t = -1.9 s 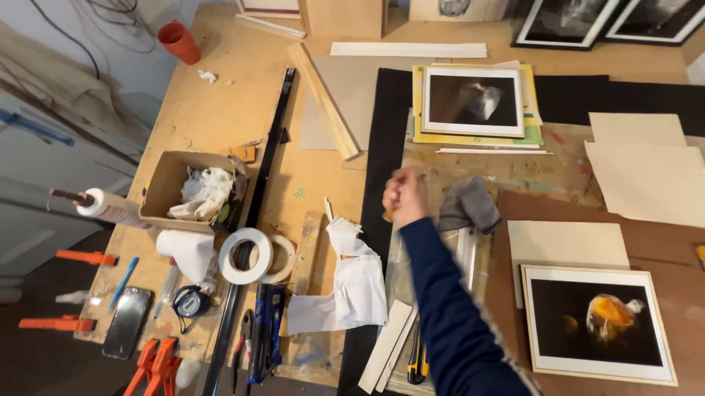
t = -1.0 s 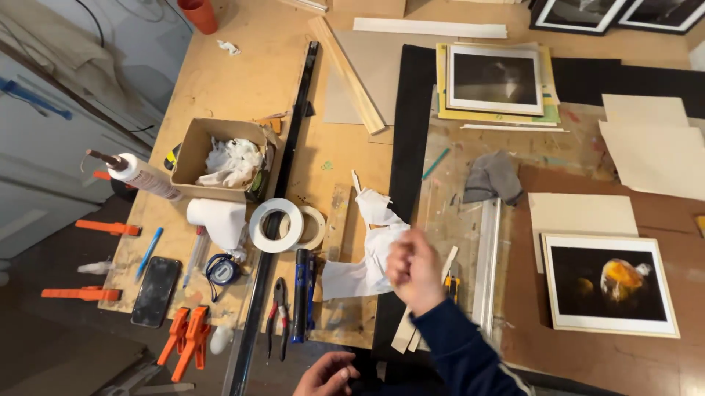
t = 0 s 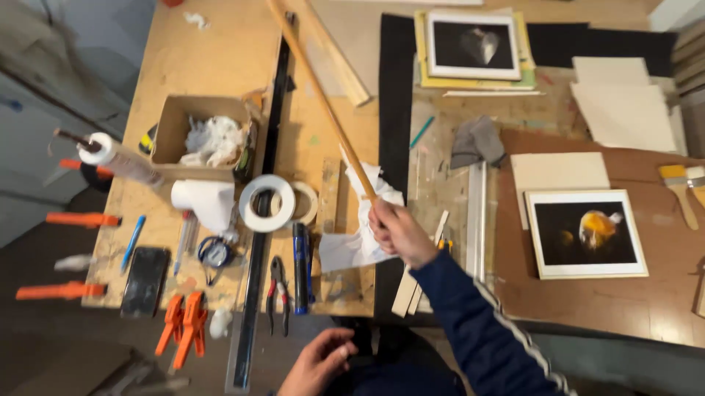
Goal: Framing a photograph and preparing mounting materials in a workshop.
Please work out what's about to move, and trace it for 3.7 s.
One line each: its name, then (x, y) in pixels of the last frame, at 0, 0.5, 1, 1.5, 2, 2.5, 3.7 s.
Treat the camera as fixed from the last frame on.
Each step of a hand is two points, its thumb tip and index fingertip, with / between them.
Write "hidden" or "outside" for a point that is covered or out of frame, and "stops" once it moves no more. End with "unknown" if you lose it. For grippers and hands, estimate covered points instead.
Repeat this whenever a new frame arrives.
feather duster with wooden handle: (303, 61) (349, 118) (284, 131) (267, 124) stops
framed photo of a silvery object: (473, 46) (473, 46) (473, 46) (473, 46) (481, 54) (454, 33) (436, 41)
long wide white strip: (415, 12) (415, 12) (415, 12) (415, 12) (415, 12) (415, 12) (388, 10)
left hand: (344, 356)/(349, 342) (358, 336)/(364, 324) (410, 236)/(414, 231) (436, 82)/(431, 75) (433, 62)/(426, 61) (405, 35)/(403, 34) (405, 62)/(395, 60)
right hand: (384, 206)/(384, 228) (410, 257)/(408, 270) (422, 196)/(422, 195) (529, 73)/(529, 75) (528, 62)/(524, 65) (506, 50)/(502, 50) (446, 16)/(451, 3)

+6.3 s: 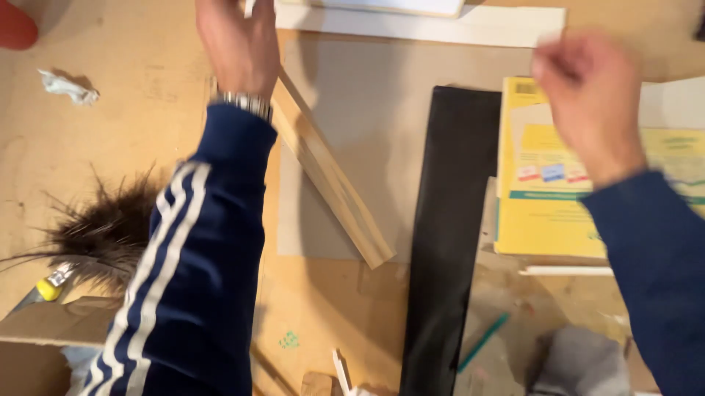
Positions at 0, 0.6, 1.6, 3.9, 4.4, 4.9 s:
framed photo of an orange object: outside outside (593, 390) hidden hidden hidden
left hand: outside (428, 326)/(413, 296) outside (198, 42)/(220, 48) (304, 123)/(313, 104) (550, 336)/(546, 313)
right hand: (540, 66)/(546, 55) outside outside unknown

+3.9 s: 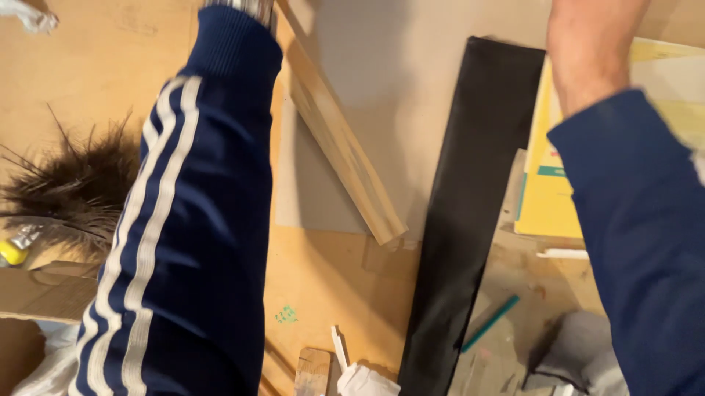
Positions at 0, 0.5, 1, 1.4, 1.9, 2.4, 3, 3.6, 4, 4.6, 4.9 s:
cream paper sheet: outside outside outside outside outside outside outside outside outside outside (683, 382)
cream paper sheet: outside outside outside outside outside outside outside outside outside outside (659, 356)
cream paper sheet: outside outside outside outside outside outside outside outside outside outside (645, 344)
left hand: outside (283, 87)/(293, 64) (532, 326)/(530, 303) outside outside outside outside outside outside outside (618, 392)/(601, 363)

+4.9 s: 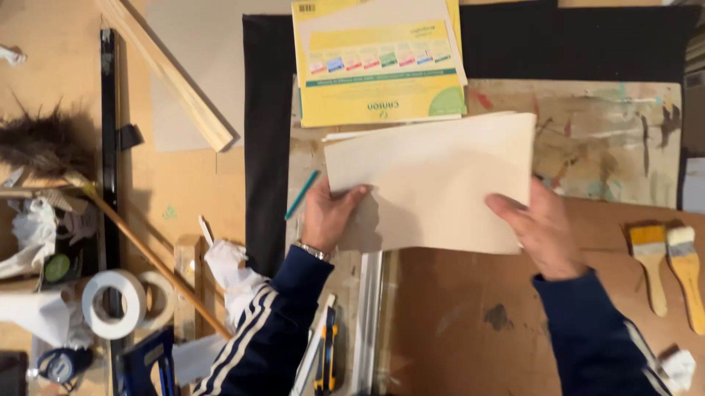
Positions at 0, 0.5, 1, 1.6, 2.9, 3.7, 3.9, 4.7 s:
cream paper sheet: (430, 187) (383, 65) (397, 65) (399, 54) (501, 66) (563, 205) (554, 210) (518, 304)
cream paper sheet: (430, 183) (383, 62) (397, 62) (399, 52) (499, 62) (562, 208) (552, 213) (516, 310)
cream paper sheet: (430, 183) (383, 63) (397, 62) (399, 52) (498, 60) (557, 208) (548, 213) (508, 316)
yellow Canson paper pad: (380, 61) (380, 61) (395, 54) (400, 43) (492, 51) (541, 222) (531, 237) (475, 376)
white paper sheet: hidden hidden hidden (380, 100) (428, 84) (493, 225) (474, 238) (403, 368)
thin white strip: (393, 130) (393, 130) (393, 130) (393, 130) (397, 127) (336, 300) (322, 339) (306, 334)
bunch of mat board offcut strips: (313, 346) (313, 346) (313, 346) (313, 346) (313, 346) (313, 346) (313, 346) (297, 386)
left hand: (364, 188)/(361, 179) (324, 75)/(307, 50) (307, 40)/(291, 26) (250, 35)/(265, 37) (352, 124)/(352, 106) (276, 334)/(271, 338) (311, 387)/(290, 369) outside/(274, 387)
right hand: (488, 197)/(490, 168) (440, 67)/(464, 45) (451, 45)/(462, 20) (468, 37)/(478, 15) (550, 78)/(549, 57) (627, 272)/(584, 224) (616, 292)/(579, 249) outside

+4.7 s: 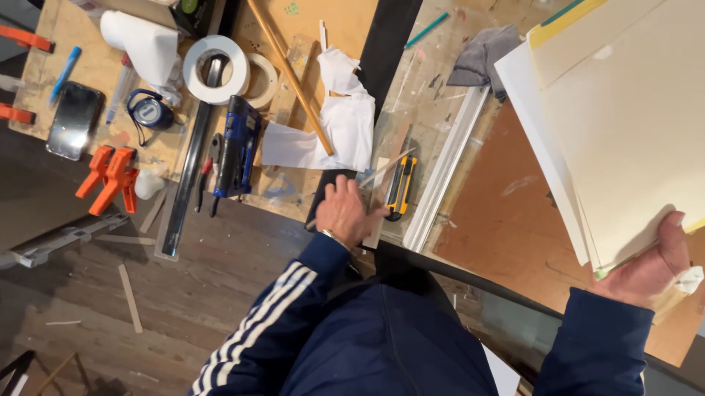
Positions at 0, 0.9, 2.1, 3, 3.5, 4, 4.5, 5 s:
cream paper sheet: (628, 143) (566, 157) outside outside outside outside stops
cream paper sheet: (628, 143) (566, 157) outside outside outside outside stops
cream paper sheet: (628, 137) (567, 151) outside outside outside outside outside hidden
yellow Canson paper pad: (628, 132) (566, 148) outside outside outside outside stops
white paper sheet: (538, 143) (476, 164) (477, 20) (480, 12) outside outside stops
bunch of mat board offcut strips: (374, 198) (368, 182) outside outside outside (247, 124) (313, 209) (245, 323)
left hand: (386, 210)/(354, 191) (347, 206)/(344, 198) outside outside outside/(307, 6) (291, 114)/(291, 120) (318, 236)/(321, 243) (234, 333)/(237, 333)
right hand: (682, 218)/(656, 191) (584, 232)/(577, 216) (577, 41)/(585, 25) (589, 15)/outside outside outside (293, 98)/(276, 116) (264, 237)/(268, 221)

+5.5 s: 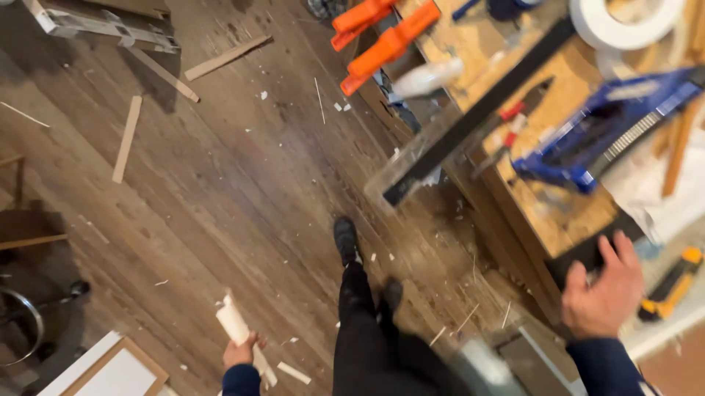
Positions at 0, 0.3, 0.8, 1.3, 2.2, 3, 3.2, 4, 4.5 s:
bunch of mat board offcut strips: (240, 333) (277, 264) hidden hidden hidden hidden hidden hidden hidden
white cloth rag: (666, 192) (666, 192) (666, 192) (666, 192) (691, 173) outside outside outside outside
blue staple gun: (606, 130) (606, 130) (606, 130) (606, 130) (606, 130) (606, 130) (606, 130) (606, 130) (630, 142)
left hand: (253, 330)/(251, 329) (290, 261)/(286, 264) (398, 173)/(397, 164) (311, 280)/(308, 274) (475, 314)/(469, 298) (457, 258)/(447, 243) (451, 243)/(442, 226) (633, 227)/(612, 215) (661, 232)/(668, 188)
right hand: (576, 265)/(601, 244) (572, 257)/(602, 236) (571, 257)/(602, 236) (576, 265)/(612, 238) outside outside unknown

